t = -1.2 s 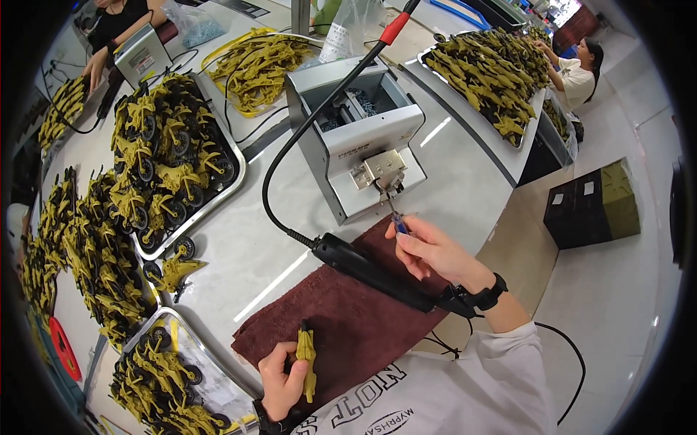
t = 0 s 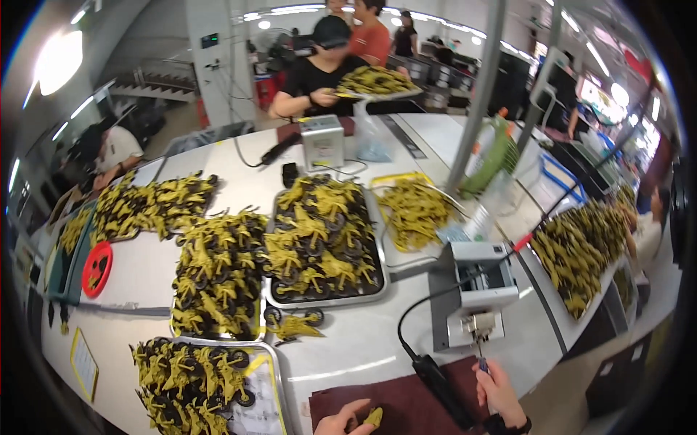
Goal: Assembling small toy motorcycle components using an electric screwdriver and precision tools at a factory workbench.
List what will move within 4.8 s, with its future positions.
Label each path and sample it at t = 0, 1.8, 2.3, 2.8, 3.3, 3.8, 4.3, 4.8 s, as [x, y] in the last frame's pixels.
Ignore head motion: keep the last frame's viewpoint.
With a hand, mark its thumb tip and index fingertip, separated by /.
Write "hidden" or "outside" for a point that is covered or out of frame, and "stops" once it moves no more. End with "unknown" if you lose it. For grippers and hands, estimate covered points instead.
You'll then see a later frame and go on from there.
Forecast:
yellow toy motorcycle: [374, 419] outside outside outside [363, 434] outside outside outside
small blue-handled screwdriver: [482, 363] [387, 404] hidden hidden hidden outside [401, 433] outside
right hand: [479, 373]/[475, 371] [389, 416]/[391, 406] outside outside [478, 427]/[473, 414] outside/[387, 434] outside/[397, 427] outside

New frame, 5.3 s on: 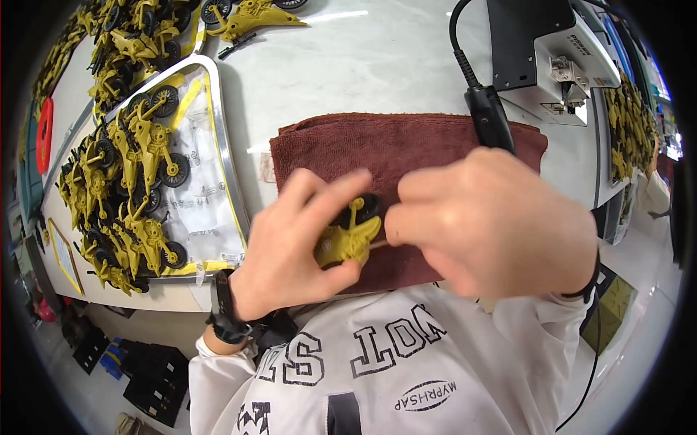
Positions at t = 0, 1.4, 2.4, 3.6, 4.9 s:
yellow toy motorcycle: [343, 240] [324, 224] [323, 229] [330, 223] [313, 209]
small blue-handled screwdriver: [388, 243] [354, 197] [352, 208] [354, 208] [421, 208]
left hand: [347, 255]/[364, 181] [296, 241]/[292, 222] [308, 249]/[302, 236] [297, 240]/[309, 226] [295, 218]/[309, 190]
right hand: [447, 243]/[431, 236] [389, 168]/[371, 175] [381, 185]/[381, 190] [376, 187]/[370, 190] [443, 226]/[436, 211]

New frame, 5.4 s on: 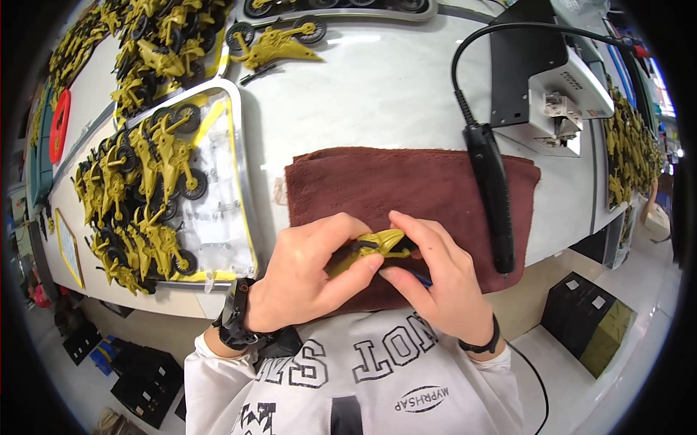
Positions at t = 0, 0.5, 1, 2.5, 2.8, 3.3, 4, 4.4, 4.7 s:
yellow toy motorcycle: [370, 247] [377, 228] [371, 221] [366, 224] [366, 223] [362, 219] [352, 210] stops
small blue-handled screwdriver: [420, 278] [420, 278] [420, 278] [420, 278] [420, 278] [417, 280] [555, 220] [550, 208] [552, 218]
left hand: [367, 256]/[362, 237] [356, 222]/[348, 199] [359, 220]/[346, 187] [350, 224]/[342, 189] [345, 220]/[343, 186] [345, 219]/[334, 186] [334, 203]/[320, 170] stops
right hand: [386, 277]/[400, 215] [473, 229]/[501, 193] [592, 46]/[582, 37] [475, 233]/[499, 187] [476, 232]/[498, 187] [416, 291]/[437, 261] [542, 237]/[549, 239] [535, 217]/[550, 221] [535, 224]/[552, 229]

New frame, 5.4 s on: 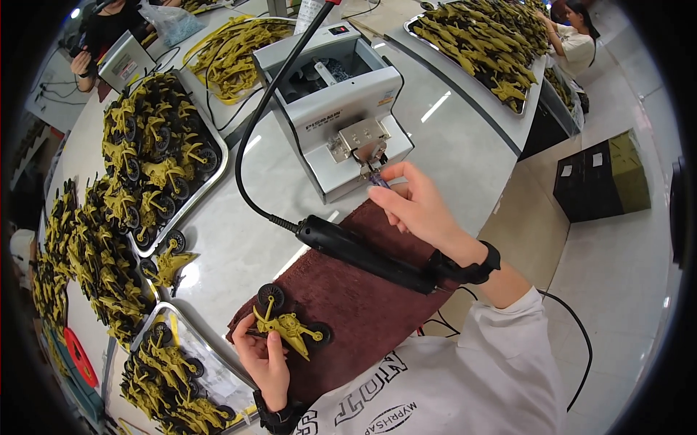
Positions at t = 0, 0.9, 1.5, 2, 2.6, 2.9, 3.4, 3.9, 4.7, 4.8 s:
yellow toy motorcycle: [286, 325] [287, 327] [287, 327] [287, 326] [291, 330] [293, 341] [292, 350] [293, 351] [291, 359] [292, 360]
small blue-handled screwdriver: [377, 181] [379, 182] [377, 189] [375, 186] [468, 135] outside [400, 5] [376, 30] [392, 29] [388, 33]
left hand: [271, 331]/[250, 316] [272, 332]/[253, 317] [274, 332]/[255, 316] [272, 332]/[252, 315] [273, 333]/[253, 318] [264, 337]/[246, 323] [273, 348]/[255, 337] [273, 348]/[256, 337] [276, 356]/[258, 345] [276, 357]/[258, 347]
right hand: [375, 191]/[379, 183] [387, 185]/[373, 200] [382, 185]/[372, 204] [384, 195]/[376, 209] [481, 145]/[473, 123] outside outside/[409, 2] outside/[391, 16] outside/[399, 11] outside/[399, 11]

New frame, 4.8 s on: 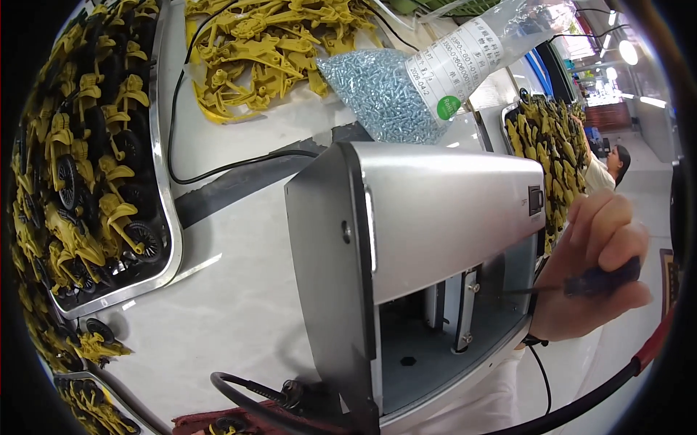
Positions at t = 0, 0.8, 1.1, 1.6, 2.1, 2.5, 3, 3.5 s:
yellow toy motorcycle: [227, 428] [224, 429] [234, 433] outside outside outside outside hidden
small blue-handled screwdriver: [577, 286] [539, 294] [619, 322] [515, 312] [547, 287] [574, 263] [536, 341] [570, 374]
silver screw feeder machine: [414, 288] [414, 288] [414, 288] [412, 289] [448, 357] [446, 314] [417, 320] [365, 397]
left hand: outside/[200, 428] outside/[200, 428] [215, 434]/[191, 415] [359, 381]/[402, 367] [462, 402]/[391, 385] [450, 348]/[383, 326] [404, 381]/[326, 374] outside
right hand: [646, 307]/[608, 262] [598, 329]/[565, 263] [638, 347]/[650, 289] [465, 333]/[502, 274] [579, 280]/[543, 302] [561, 275]/[534, 236] [482, 384]/[509, 333] [557, 401]/[553, 383]

